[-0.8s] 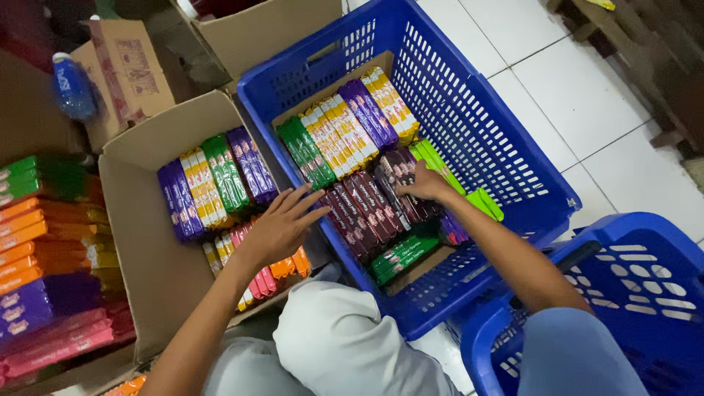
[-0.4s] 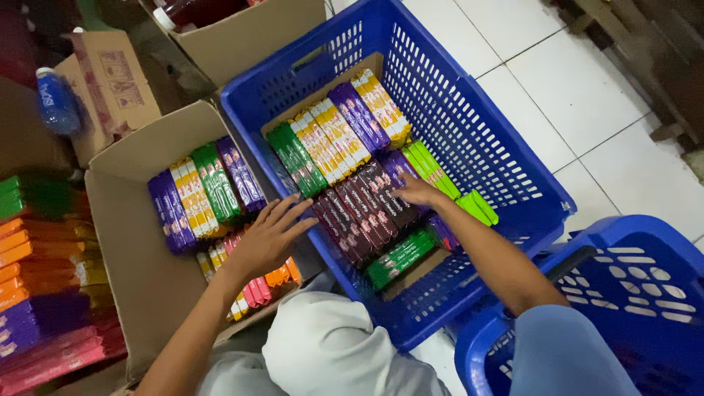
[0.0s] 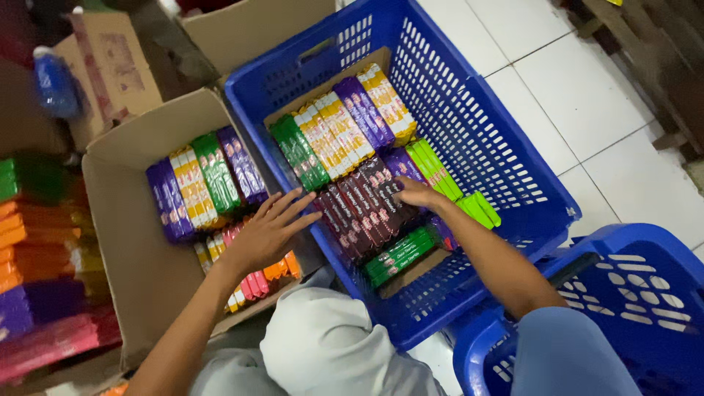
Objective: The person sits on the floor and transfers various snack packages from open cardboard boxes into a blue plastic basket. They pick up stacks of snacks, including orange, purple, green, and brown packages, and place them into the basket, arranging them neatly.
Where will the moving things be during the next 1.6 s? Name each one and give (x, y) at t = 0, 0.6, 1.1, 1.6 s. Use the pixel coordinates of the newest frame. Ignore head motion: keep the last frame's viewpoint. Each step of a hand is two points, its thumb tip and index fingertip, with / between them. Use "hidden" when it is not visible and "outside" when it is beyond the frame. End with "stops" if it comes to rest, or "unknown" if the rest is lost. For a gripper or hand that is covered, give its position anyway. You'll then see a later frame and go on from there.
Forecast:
stack of dark brown snack packs: (387, 192) (353, 197) stops
left hand: (293, 235)/(316, 217) (179, 257)/(175, 239) (137, 254)/(130, 242) (144, 254)/(135, 239)
right hand: (386, 198)/(390, 180) (250, 214)/(250, 211) (238, 182)/(253, 152) (227, 192)/(247, 155)

